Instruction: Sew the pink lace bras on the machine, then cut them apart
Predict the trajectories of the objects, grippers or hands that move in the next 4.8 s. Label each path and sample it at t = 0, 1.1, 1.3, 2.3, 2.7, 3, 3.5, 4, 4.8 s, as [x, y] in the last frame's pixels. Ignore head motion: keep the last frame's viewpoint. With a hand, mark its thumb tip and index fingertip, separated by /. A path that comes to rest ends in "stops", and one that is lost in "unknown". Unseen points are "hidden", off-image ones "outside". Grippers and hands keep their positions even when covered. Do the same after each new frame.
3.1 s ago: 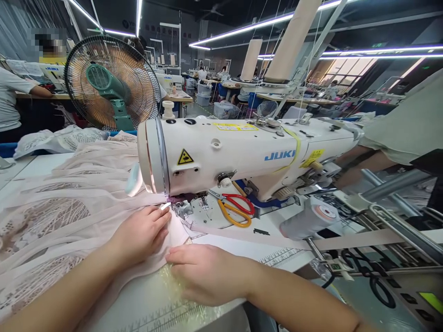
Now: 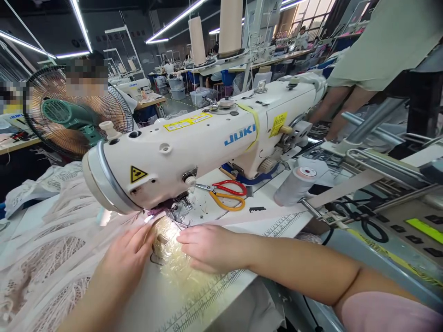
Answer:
pink lace bra: [69, 272] [58, 275] [63, 279] [72, 241] stops
pink lace bra: hidden hidden hidden outside outside outside outside [48, 322] [50, 308]
left hand: [138, 253]/[153, 241] [99, 313]/[99, 284] [100, 316]/[100, 284] unknown
right hand: [190, 265]/[190, 257] outside outside/[230, 314] unknown

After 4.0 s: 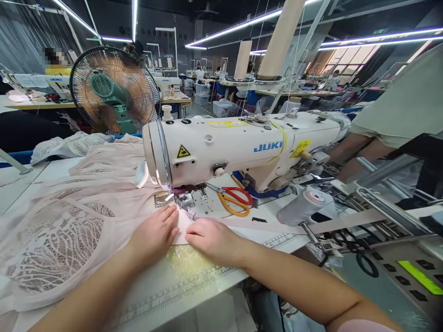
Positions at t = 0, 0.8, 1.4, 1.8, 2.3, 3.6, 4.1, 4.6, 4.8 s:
pink lace bra: [66, 254] [71, 242] [84, 234] [84, 232] [78, 231] [58, 244] [51, 286] [66, 284] [77, 278]
left hand: [176, 227]/[179, 213] [170, 229]/[180, 222] [172, 242]/[177, 226] [167, 235]/[173, 225] [163, 229]/[171, 221] [126, 247]/[135, 230] unknown
right hand: [192, 241]/[188, 242] [188, 248]/[183, 238] [189, 246]/[185, 241] [190, 247]/[186, 243] [191, 247]/[188, 246] [177, 271]/[171, 265] outside [192, 241]/[189, 246] [182, 228]/[177, 228]

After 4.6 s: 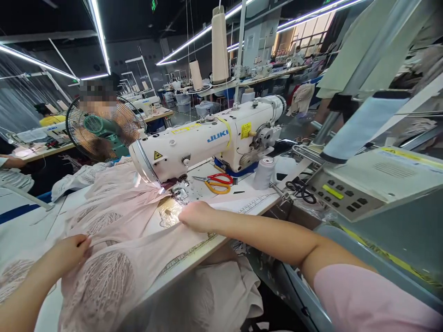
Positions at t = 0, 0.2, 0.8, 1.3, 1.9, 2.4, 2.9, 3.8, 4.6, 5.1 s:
pink lace bra: [107, 263] [113, 259] [108, 243] [108, 240] [111, 235] [112, 231] [113, 229] [118, 228] [112, 231] [111, 235]
left hand: [91, 231]/[86, 249] [110, 219]/[111, 225] [162, 191]/[157, 196] [169, 219]/[173, 209] [169, 215]/[175, 207] [169, 209]/[175, 203] [170, 207]/[174, 204] [168, 223]/[179, 216] [157, 216]/[167, 210] [140, 273]/[137, 254]
right hand: [188, 220]/[187, 224] [180, 213]/[177, 216] [170, 236]/[166, 226] [178, 237]/[172, 223] [185, 239]/[178, 229] [185, 231]/[179, 224] [186, 229]/[180, 222] [184, 228]/[179, 217] [185, 229]/[179, 218] [185, 228]/[180, 223]

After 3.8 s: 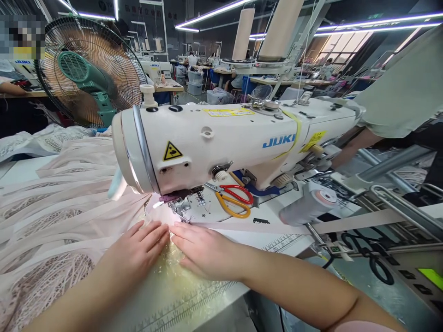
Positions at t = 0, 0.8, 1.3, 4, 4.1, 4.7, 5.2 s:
pink lace bra: [62, 258] [49, 263] [59, 249] [63, 226] stops
pink lace bra: hidden hidden hidden outside [20, 325] [11, 303] [30, 285]
left hand: [155, 248]/[172, 238] [140, 234]/[156, 223] [94, 320]/[98, 279] [87, 324]/[104, 289] [168, 295]/[172, 259] [172, 238]/[166, 223] [176, 229]/[169, 211]
right hand: [177, 262]/[171, 239] [179, 264]/[172, 240] [180, 263]/[173, 249] [178, 231]/[170, 219] [179, 230]/[173, 217] [179, 264]/[185, 258] [184, 270]/[189, 257]

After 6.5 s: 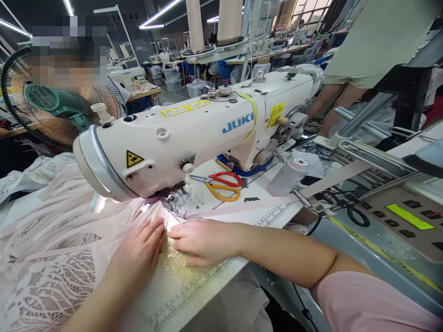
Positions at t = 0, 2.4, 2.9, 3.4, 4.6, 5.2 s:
pink lace bra: [59, 286] outside [33, 320] [33, 312] [44, 306] [45, 304]
right hand: [185, 266]/[183, 252] [170, 236]/[167, 237] [158, 269]/[151, 255] [161, 269]/[149, 255] [179, 260]/[178, 250] [180, 261]/[176, 248]

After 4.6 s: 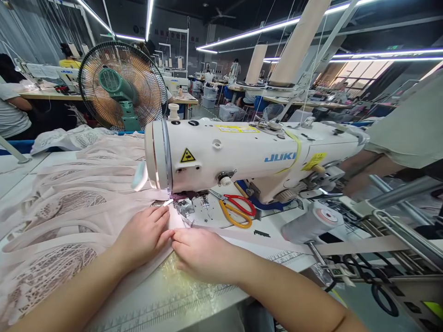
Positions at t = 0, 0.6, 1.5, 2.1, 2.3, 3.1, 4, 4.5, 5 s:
pink lace bra: [66, 251] [66, 250] [70, 248] [71, 238] [73, 233] [78, 223] [89, 216] stops
pink lace bra: hidden hidden hidden hidden hidden hidden outside outside [12, 305]
left hand: [172, 229]/[171, 215] [172, 225]/[171, 213] [155, 234]/[170, 226] [143, 232]/[158, 226] unknown
right hand: [177, 263]/[178, 253] [177, 264]/[177, 249] [174, 261]/[173, 239] [176, 262]/[173, 239] [177, 264]/[174, 243] unknown

